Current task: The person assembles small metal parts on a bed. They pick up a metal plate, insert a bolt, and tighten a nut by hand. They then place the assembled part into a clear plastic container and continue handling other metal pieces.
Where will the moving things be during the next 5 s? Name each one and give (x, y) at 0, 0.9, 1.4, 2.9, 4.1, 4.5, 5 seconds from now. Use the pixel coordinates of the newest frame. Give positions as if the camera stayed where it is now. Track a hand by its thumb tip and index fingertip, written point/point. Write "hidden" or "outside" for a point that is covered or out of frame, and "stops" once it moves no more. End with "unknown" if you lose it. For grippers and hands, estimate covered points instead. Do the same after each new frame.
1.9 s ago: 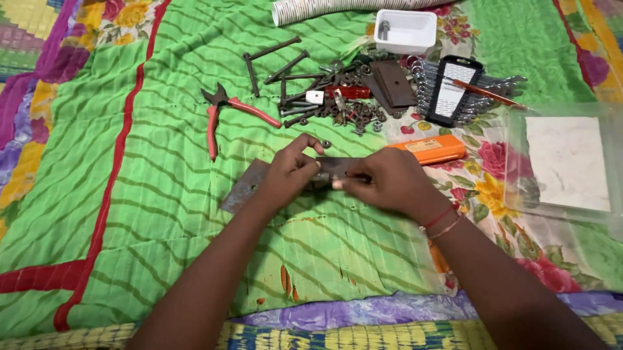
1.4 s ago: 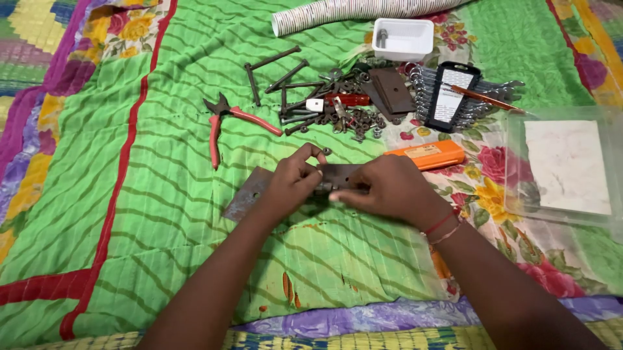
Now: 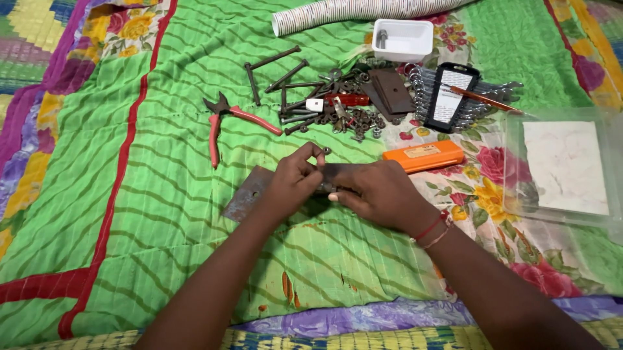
long bolt with silver sleeve: (329, 188) (327, 161) (326, 161) (326, 167) (330, 175) (333, 174) (320, 185)
left hand: (319, 174)/(319, 166) (300, 156)/(319, 150) (289, 163)/(313, 146) (294, 154)/(310, 150) (309, 153)/(299, 171) (315, 157)/(313, 168) (333, 194)/(316, 194)
right hand: (332, 200)/(337, 188) (345, 169)/(337, 170) (345, 166)/(332, 176) (341, 187)/(324, 176) (331, 190)/(335, 176) (337, 190)/(340, 170) (349, 195)/(340, 187)

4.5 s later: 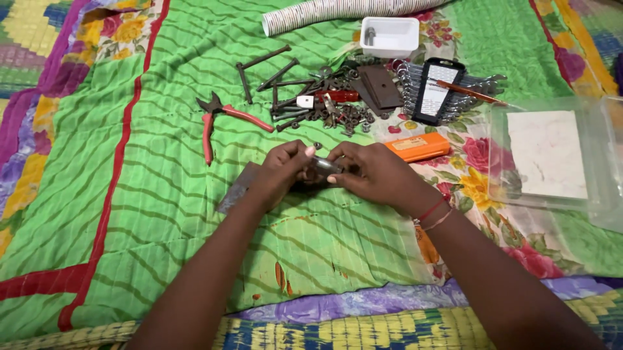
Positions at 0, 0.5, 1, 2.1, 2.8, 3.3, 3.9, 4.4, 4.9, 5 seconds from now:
long bolt with silver sleeve: (327, 167) (315, 178) (312, 182) (326, 158) (314, 169) (316, 171) (319, 175) (314, 170) stops
small metal nut: (317, 146) (317, 146) (310, 142) (371, 149) (356, 162) (354, 165) (357, 169) (352, 165) (345, 167) (344, 163)
left hand: (309, 151)/(308, 162) (328, 187)/(312, 188) (304, 170)/(283, 170) (327, 167)/(332, 152) (316, 176)/(314, 166) (320, 179)/(318, 169) (322, 182)/(320, 172) (318, 178)/(317, 170) (314, 177)/(312, 168) (314, 176)/(310, 165)
right hand: (331, 182)/(334, 163) (342, 187)/(334, 180) (311, 147)/(313, 133) (371, 159)/(369, 142) (355, 169)/(354, 152) (352, 172)/(351, 156) (363, 156)/(360, 180) (371, 167)/(354, 166) (368, 165)/(358, 154) (372, 163)/(363, 147)

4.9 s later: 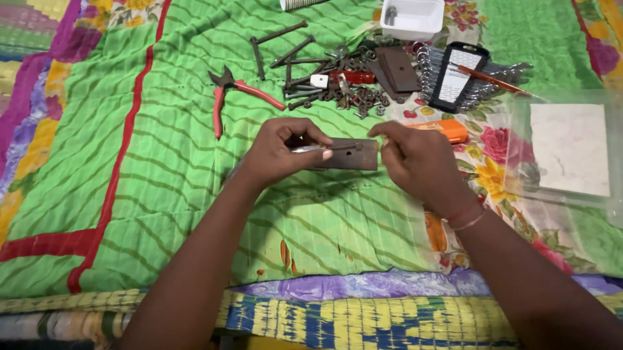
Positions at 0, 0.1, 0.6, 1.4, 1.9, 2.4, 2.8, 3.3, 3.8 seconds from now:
long bolt with silver sleeve: (326, 148) (326, 146) (323, 151) (320, 160) (321, 158) (328, 165) (331, 166) (329, 163) (327, 160)
small metal nut: (359, 147) (358, 143) (356, 152) (354, 163) (349, 161) (348, 165) (349, 168) (344, 164) (344, 160)
left hand: (327, 155)/(326, 146) (327, 154)/(323, 143) (325, 155)/(314, 147) (312, 129)/(313, 152) (310, 123)/(311, 149) (316, 128)/(316, 156) (322, 131)/(320, 158) (321, 129)/(320, 155) (316, 122)/(315, 152)
right hand: (384, 146)/(374, 134) (388, 143)/(380, 126) (383, 153)/(372, 137) (354, 180)/(357, 147) (353, 161)/(363, 156) (349, 175)/(370, 171) (342, 177)/(360, 168) (339, 183)/(345, 150) (349, 163)/(349, 140)

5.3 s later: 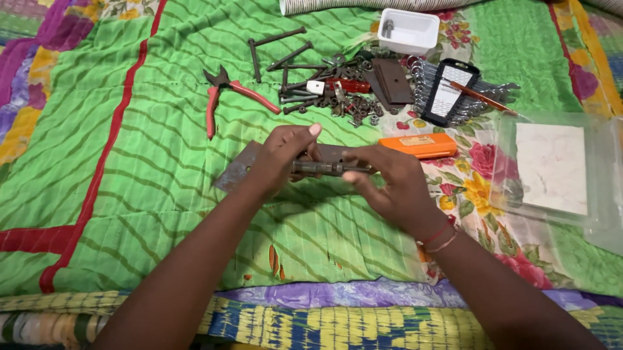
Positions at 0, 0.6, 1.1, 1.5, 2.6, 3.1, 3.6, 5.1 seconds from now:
long bolt with silver sleeve: (326, 168) (328, 170) (329, 175) (338, 170) (404, 131) hidden hidden hidden
clear plastic hinged container: (562, 171) (562, 171) (562, 171) (562, 171) (562, 171) (509, 155) (451, 138) (145, 154)
left hand: (314, 128)/(310, 157) (321, 132)/(316, 160) (326, 141)/(318, 168) (334, 152)/(328, 143) (330, 138)/(331, 120) (325, 143)/(324, 133) (345, 145)/(369, 164) (56, 166)/(57, 149)
right hand: (344, 177)/(347, 160) (347, 178)/(352, 166) (344, 188)/(342, 170) (345, 176)/(346, 164) (431, 131)/(422, 124) unknown

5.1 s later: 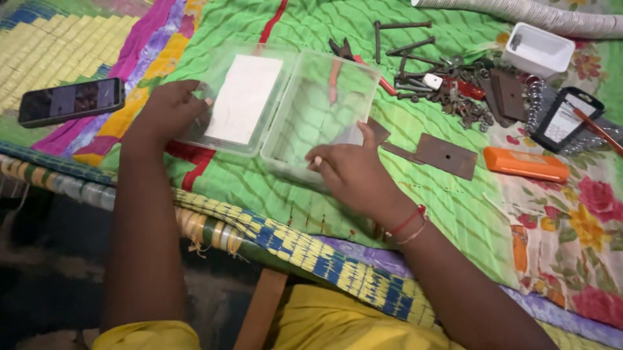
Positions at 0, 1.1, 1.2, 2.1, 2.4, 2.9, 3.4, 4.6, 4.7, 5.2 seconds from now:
long bolt with silver sleeve: hidden (335, 144) (333, 139) (310, 91) stops
clear plastic hinged container: (277, 112) (279, 118) (276, 116) (261, 112) (249, 109) (248, 106) (255, 115) stops
brown metal plate with hole: (447, 157) (447, 157) (447, 157) (447, 157) (447, 157) (447, 157) (447, 157) (453, 196) (460, 200) (458, 213)
left hand: (205, 104)/(203, 90) (203, 101)/(205, 97) (206, 101)/(206, 98) (182, 89)/(181, 80) (165, 84)/(161, 65) (141, 86)/(144, 59) (148, 106)/(151, 93) (330, 188)/(334, 117) (389, 174)/(391, 108) (406, 153)/(415, 144)
right hand: (318, 161)/(309, 161) (330, 107)/(325, 105) (331, 112)/(316, 99) (301, 58)/(299, 52) (335, 66)/(336, 51) (346, 128)/(353, 91) (365, 104)/(373, 77) (483, 213)/(465, 181) (492, 215)/(472, 188) (480, 176)/(478, 157)

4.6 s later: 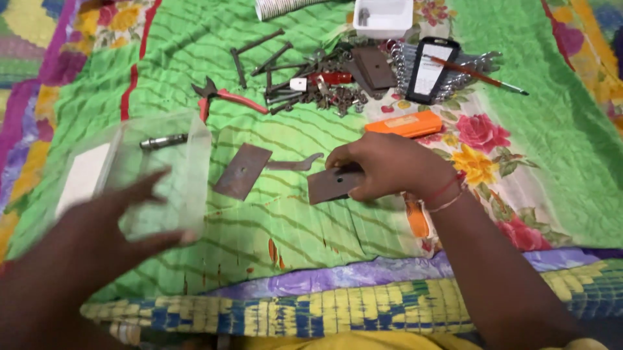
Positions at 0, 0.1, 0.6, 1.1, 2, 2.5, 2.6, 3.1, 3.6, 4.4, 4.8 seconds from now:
brown metal plate with hole: (338, 182) (343, 184) (353, 194) (353, 194) (353, 194) (353, 194) (353, 194) (353, 194) (353, 194) (356, 196) (390, 141)
long dark bolt: (284, 97) (284, 97) (284, 97) (284, 97) (284, 97) (284, 97) (284, 97) (272, 99) (310, 166) (318, 147) (340, 145)
short black bolt: hidden (329, 155) (329, 155) (318, 148) (309, 143) (290, 137) stops
left hand: (184, 238)/(171, 164) (222, 207)/(210, 137) (282, 158)/(288, 145) (303, 163)/(294, 144) (304, 154)/(304, 153) (316, 151)/(310, 133) (291, 150)/(282, 122) (293, 156)/(266, 132) (336, 158)/(332, 105) (333, 152)/(337, 139) (345, 169)/(347, 157)
right hand: (357, 193)/(335, 167) (363, 193)/(340, 173) (350, 155)/(345, 137) (322, 158)/(322, 143) (329, 141)/(342, 155) (336, 123)/(340, 123) (326, 121)/(330, 118) (266, 110)/(265, 99) (346, 166)/(346, 159) (363, 221)/(361, 182) (395, 172)/(386, 122)

